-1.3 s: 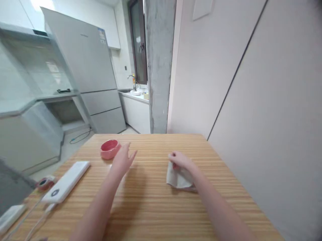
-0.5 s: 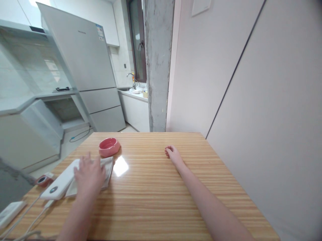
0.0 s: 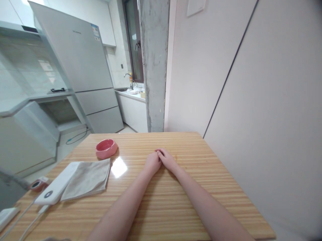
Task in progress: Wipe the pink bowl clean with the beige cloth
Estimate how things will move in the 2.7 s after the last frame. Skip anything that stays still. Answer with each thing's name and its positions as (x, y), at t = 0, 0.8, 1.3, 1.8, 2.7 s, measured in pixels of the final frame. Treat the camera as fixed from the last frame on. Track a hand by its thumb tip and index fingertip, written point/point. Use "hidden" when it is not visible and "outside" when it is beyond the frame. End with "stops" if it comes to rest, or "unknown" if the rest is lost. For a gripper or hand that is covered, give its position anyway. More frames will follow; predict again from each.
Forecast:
pink bowl: (106, 149) (109, 146) (156, 149) (157, 151) hidden
beige cloth: (88, 179) (88, 179) (88, 179) (88, 179) (157, 165)
left hand: (162, 157)/(163, 155) (119, 146)/(115, 146) (160, 159)/(158, 158) (92, 162)/(92, 158) (151, 143)/(148, 136)
right hand: (158, 151)/(155, 151) (166, 144)/(160, 150) (162, 147)/(163, 141) (164, 146)/(160, 147) (157, 155)/(154, 150)

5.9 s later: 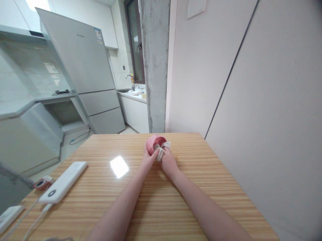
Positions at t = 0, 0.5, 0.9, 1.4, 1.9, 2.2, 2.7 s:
beige cloth: (163, 151) (162, 151) (162, 151) (161, 153) (159, 154) (158, 154) (156, 155)

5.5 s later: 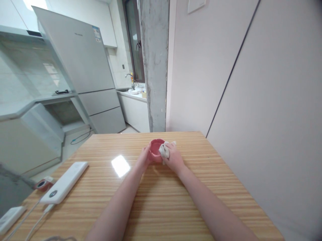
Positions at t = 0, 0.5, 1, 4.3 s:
beige cloth: (166, 151) (166, 150) (166, 149) (170, 144)
right hand: (160, 155)/(159, 152) (160, 155)/(159, 153) (160, 154)/(158, 151) (169, 143)/(164, 141)

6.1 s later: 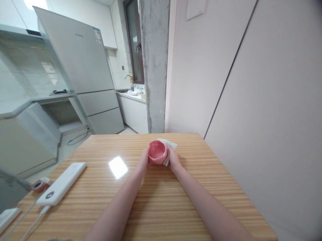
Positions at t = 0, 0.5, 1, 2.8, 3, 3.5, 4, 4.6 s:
pink bowl: (157, 152) (156, 153) (158, 153) (157, 146) (187, 138) (196, 142) stops
beige cloth: (169, 148) (166, 158) (169, 153) (155, 168) (156, 161) (156, 160) (154, 159) (155, 154)
left hand: (150, 144)/(155, 145) (149, 145)/(154, 145) (150, 145)/(153, 145) (149, 143)/(152, 142) (165, 165)/(163, 161) (162, 169)/(162, 169) (145, 144)/(143, 146) (134, 152)/(132, 152)
right hand: (168, 145)/(163, 145) (165, 145)/(159, 146) (166, 146)/(160, 146) (157, 156)/(160, 152) (182, 144)/(186, 144) (190, 145)/(196, 143) (167, 166)/(167, 163) (176, 151)/(178, 146)

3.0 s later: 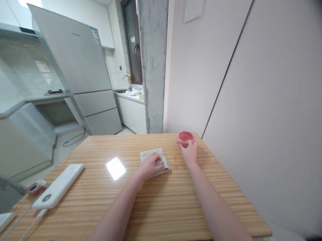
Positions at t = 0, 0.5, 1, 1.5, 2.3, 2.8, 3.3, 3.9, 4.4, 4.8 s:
pink bowl: (186, 139) (194, 142) stops
beige cloth: (155, 161) (154, 161) (153, 159) (154, 155) (154, 153) (154, 153) (154, 153) (154, 153) (153, 152) (149, 155)
left hand: (164, 166)/(161, 161) (161, 169)/(161, 169) (144, 145)/(142, 147) (133, 153)/(130, 153) (133, 152)/(131, 149) (134, 154)/(132, 154) (132, 153)/(133, 151) (132, 156)/(134, 154) (134, 153)/(134, 153) (153, 157)/(156, 155)
right hand: (180, 144)/(184, 144) (188, 145)/(194, 143) (166, 167)/(166, 163) (174, 151)/(176, 146) (173, 151)/(173, 144) (173, 151)/(172, 146) (174, 150)/(172, 146) (176, 151)/(173, 147) (169, 152)/(169, 148) (162, 158)/(158, 155)

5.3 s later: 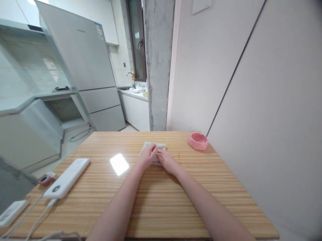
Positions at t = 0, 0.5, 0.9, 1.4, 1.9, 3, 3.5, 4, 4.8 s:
pink bowl: (198, 141) (198, 141) (198, 141) (198, 141) (198, 141) (158, 146) (134, 146) (111, 145) (111, 145)
beige cloth: (153, 152) (197, 162) (214, 169) (214, 169) (214, 169) (214, 169) (216, 170) (191, 167) (101, 174)
left hand: (158, 148)/(158, 153) (159, 149)/(158, 154) (161, 153)/(160, 157) (161, 156)/(164, 155) stops
right hand: (157, 154)/(154, 153) (204, 171)/(197, 160) (192, 159)/(187, 156) (158, 152)/(155, 152) (158, 152)/(154, 153) (160, 155)/(157, 151) (189, 153)/(189, 150) (172, 155)/(172, 157) (164, 147)/(166, 149)

